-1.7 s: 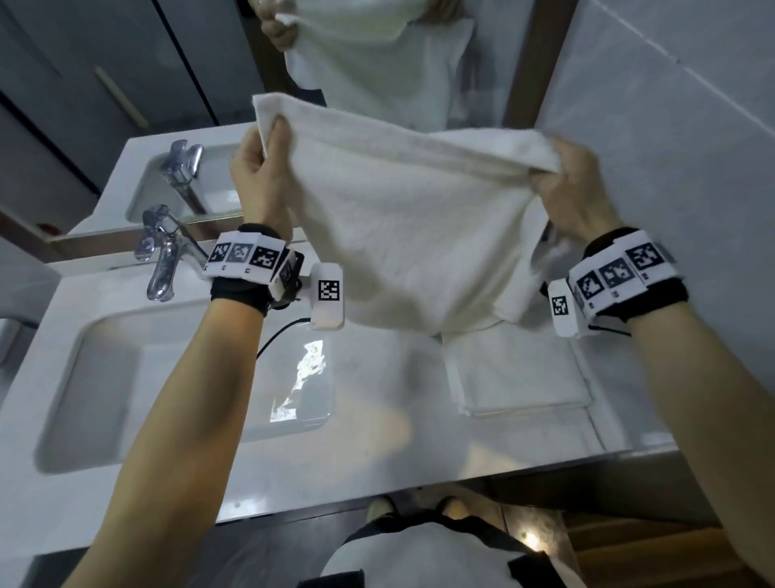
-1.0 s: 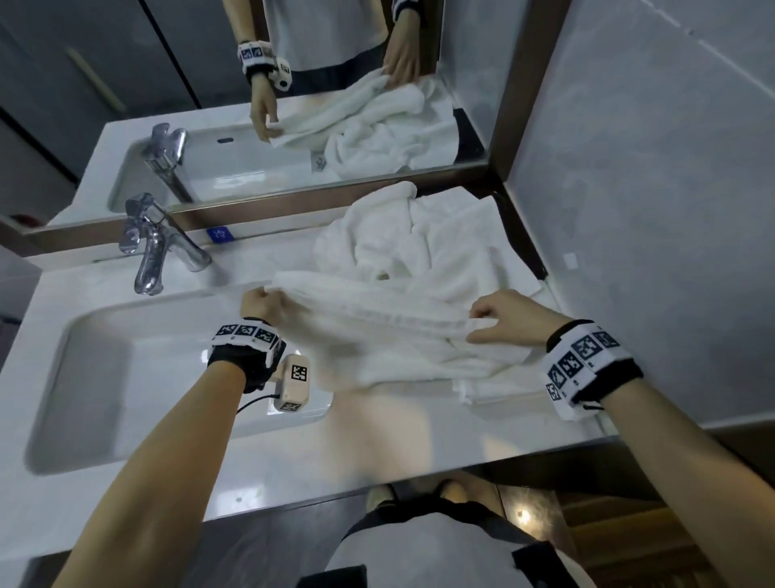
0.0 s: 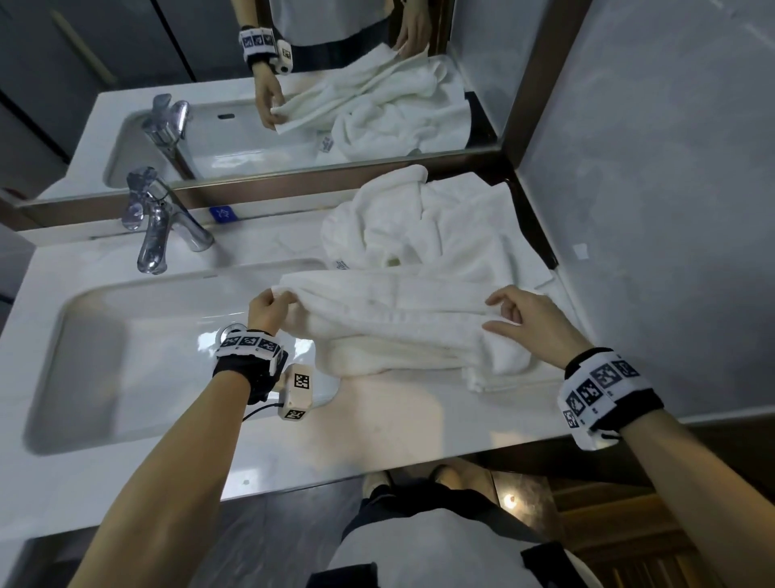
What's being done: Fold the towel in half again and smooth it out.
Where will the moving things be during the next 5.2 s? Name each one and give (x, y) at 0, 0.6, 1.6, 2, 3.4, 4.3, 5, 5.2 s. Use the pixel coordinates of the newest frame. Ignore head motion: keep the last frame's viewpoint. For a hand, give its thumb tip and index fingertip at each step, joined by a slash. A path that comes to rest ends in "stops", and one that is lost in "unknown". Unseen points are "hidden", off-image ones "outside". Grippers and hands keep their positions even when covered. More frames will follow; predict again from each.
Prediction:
white towel with printed logo: (402, 318) (401, 316) (424, 266) (430, 281) (429, 263) (431, 268) (434, 275) (441, 283)
left hand: (291, 296)/(294, 296) (281, 289)/(289, 293) (279, 210)/(292, 213) (314, 219)/(304, 230) (307, 211)/(316, 204) (310, 244)/(312, 252) (315, 275)/(313, 275) (331, 292)/(326, 306)
right hand: (483, 325)/(489, 309) (496, 284)/(502, 285) (588, 173)/(585, 188) (547, 206)/(551, 216) (533, 154)/(534, 174) (536, 189)/(537, 202) (542, 211)/(542, 207) (532, 233)/(543, 249)

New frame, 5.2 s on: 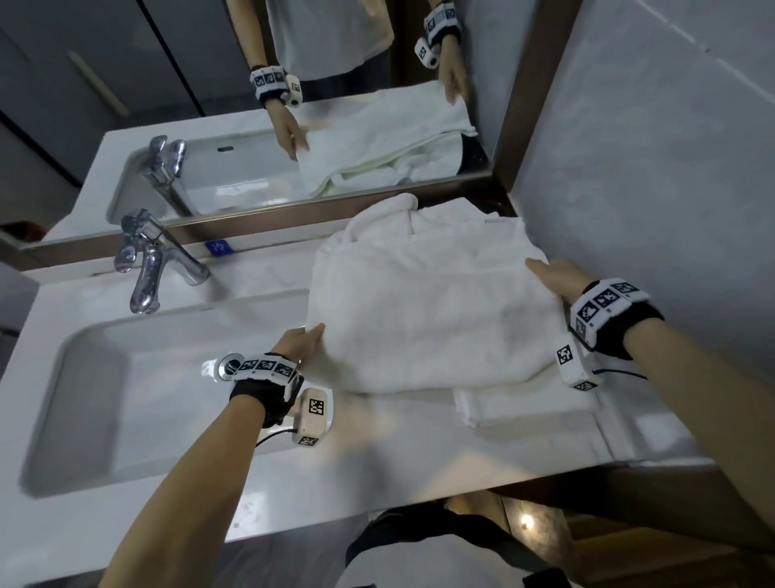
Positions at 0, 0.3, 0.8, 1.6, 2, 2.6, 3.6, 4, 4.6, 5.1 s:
white towel with printed logo: (434, 313) (428, 310) (435, 317) (433, 318) (436, 309) (443, 346) (451, 367) (451, 365) (449, 348) (430, 312)
left hand: (323, 325)/(319, 338) (311, 316)/(312, 311) (321, 337)/(321, 349) (340, 378)/(336, 345) (318, 335)/(318, 335) (338, 398)/(324, 390) (327, 470)/(311, 450) (314, 444)/(295, 424) (278, 392)/(293, 382) (283, 283)/(280, 282)
right hand: (524, 261)/(537, 275) (529, 282)/(532, 282) (534, 307)/(540, 322) (542, 351)/(561, 349) (555, 278)/(562, 280) (547, 378)/(563, 371) (596, 443)/(605, 414) (592, 434)/(605, 417) (598, 379)/(597, 370) (585, 254)/(584, 257)

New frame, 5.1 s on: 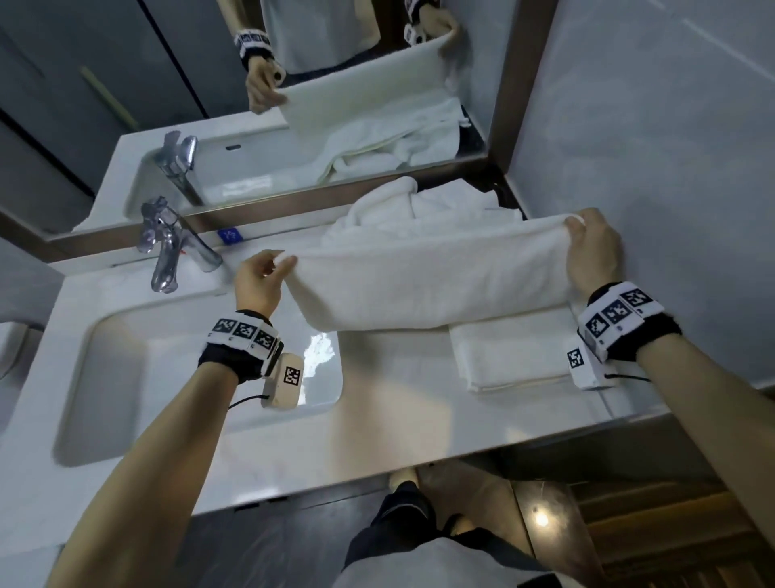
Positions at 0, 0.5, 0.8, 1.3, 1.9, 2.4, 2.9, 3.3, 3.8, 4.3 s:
white towel with printed logo: (430, 279) (427, 257) (428, 263) (425, 264) (420, 213) (441, 321) (440, 323) (449, 315) (443, 320) (454, 321)
left hand: (292, 256)/(289, 257) (311, 224)/(308, 228) (322, 232)/(321, 237) (323, 240)/(327, 239) (288, 226)/(289, 212) (323, 394)/(347, 376) (348, 406)/(350, 377) (332, 390)/(342, 382) (330, 399)/(342, 376) (432, 337)/(415, 300)
right hand: (574, 217)/(574, 222) (533, 188)/(541, 199) (523, 197)/(532, 208) (505, 218)/(513, 205) (541, 174)/(554, 155) (575, 320)/(563, 312) (546, 323)/(566, 318) (568, 284)/(574, 291) (545, 307)/(566, 315) (551, 324)/(537, 314)

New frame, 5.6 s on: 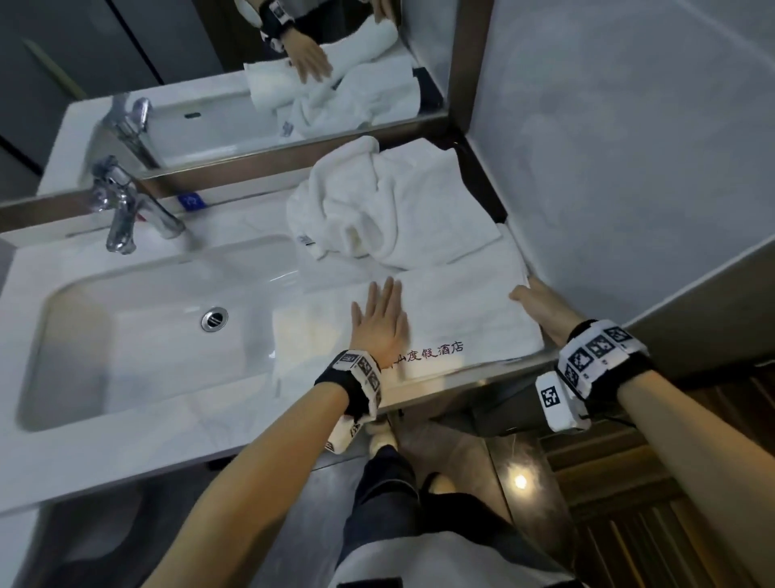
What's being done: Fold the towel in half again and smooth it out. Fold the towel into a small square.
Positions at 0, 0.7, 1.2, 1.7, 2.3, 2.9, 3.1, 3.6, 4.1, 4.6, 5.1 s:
white towel with printed logo: (414, 315) (405, 319) (341, 329) (326, 329) (332, 333) (339, 319) (339, 318) (351, 313) (333, 295) (324, 278) (399, 226)
white towel with logo and tag: (387, 204) (387, 204) (387, 204) (387, 204) (387, 204) (387, 204) (387, 204) (383, 197) (356, 187) (339, 182) (337, 187)
left hand: (403, 314)/(397, 283) (411, 334)/(398, 302) (264, 311)/(280, 332) (251, 306)/(298, 324) (283, 313)/(276, 324) (340, 315)/(324, 280) (331, 307)/(296, 270) (306, 280)/(298, 286) (287, 265)/(285, 261) (278, 255)/(287, 256) (345, 200)/(360, 205)
right hand: (508, 292)/(506, 282) (480, 285)/(478, 263) (350, 277)/(347, 235) (289, 330)/(289, 305) (331, 325)/(340, 286) (356, 309)/(357, 275) (373, 302)/(371, 275) (430, 246)/(432, 226) (378, 200)/(375, 198) (359, 207)/(348, 209) (436, 192)/(428, 205)

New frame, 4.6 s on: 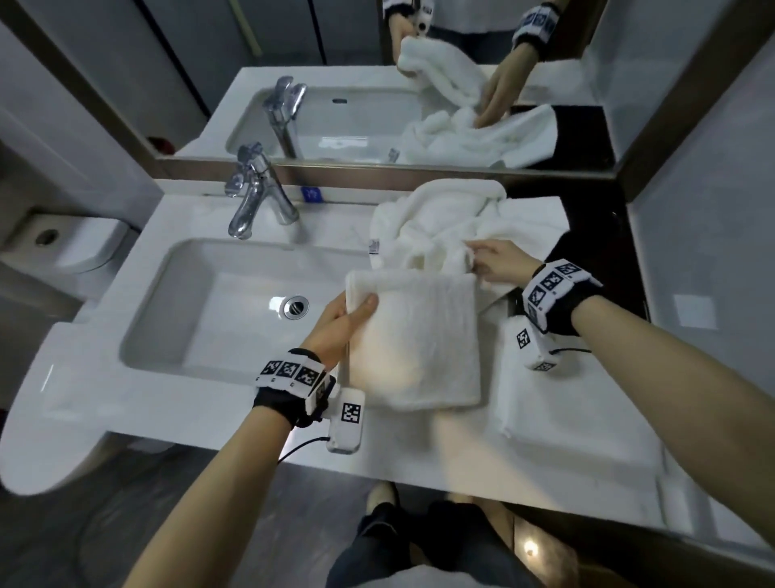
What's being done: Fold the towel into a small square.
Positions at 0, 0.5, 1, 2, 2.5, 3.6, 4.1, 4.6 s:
white towel with printed logo: (414, 339) (517, 320) (588, 371) (586, 377) (585, 378) (585, 390) stops
white towel with logo and tag: (463, 228) (459, 237) (459, 237) (459, 237) (459, 237) (465, 237) (461, 242) (439, 272)
left hand: (375, 297)/(383, 296) (467, 268)/(479, 272) (535, 317)/(519, 325) (537, 359)/(528, 310) (577, 376)/(568, 324) (453, 272)/(455, 240) (461, 274)/(465, 258) (389, 267)/(403, 284)
right hand: (474, 260)/(461, 257) (578, 292)/(559, 295) (666, 363)/(684, 343) (605, 372)/(624, 337) (594, 364)/(620, 326) (518, 228)/(524, 221) (522, 195)/(531, 192) (476, 243)/(478, 229)

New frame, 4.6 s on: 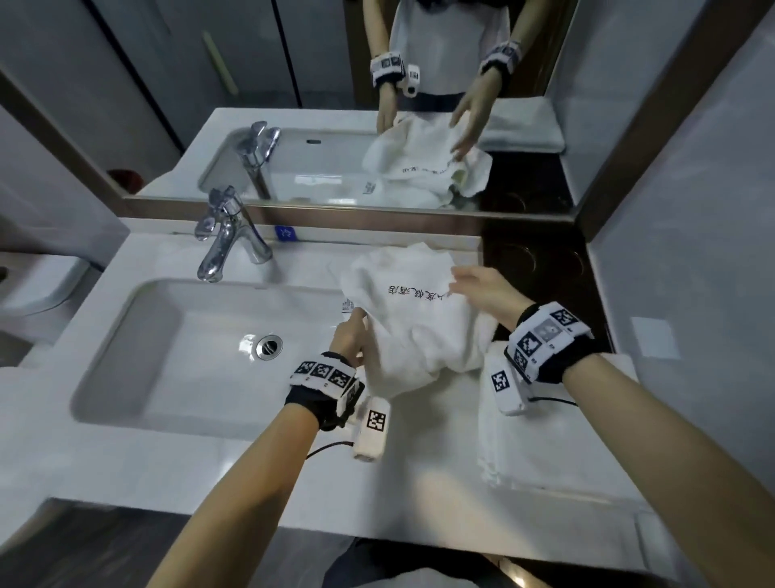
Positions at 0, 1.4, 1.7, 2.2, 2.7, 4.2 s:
white towel with logo and tag: (414, 313) (406, 286) (427, 314) (405, 305) (406, 307) (404, 230)
left hand: (364, 309)/(379, 325) (353, 173)/(366, 174) (383, 256)/(371, 248) (346, 221)/(345, 217) (363, 234)/(370, 229) (270, 143)/(281, 127)
right hand: (449, 285)/(451, 271) (475, 238)/(459, 229) (488, 273)/(488, 260) (365, 303)/(372, 277) (382, 253)/(390, 255) (534, 203)/(541, 212)

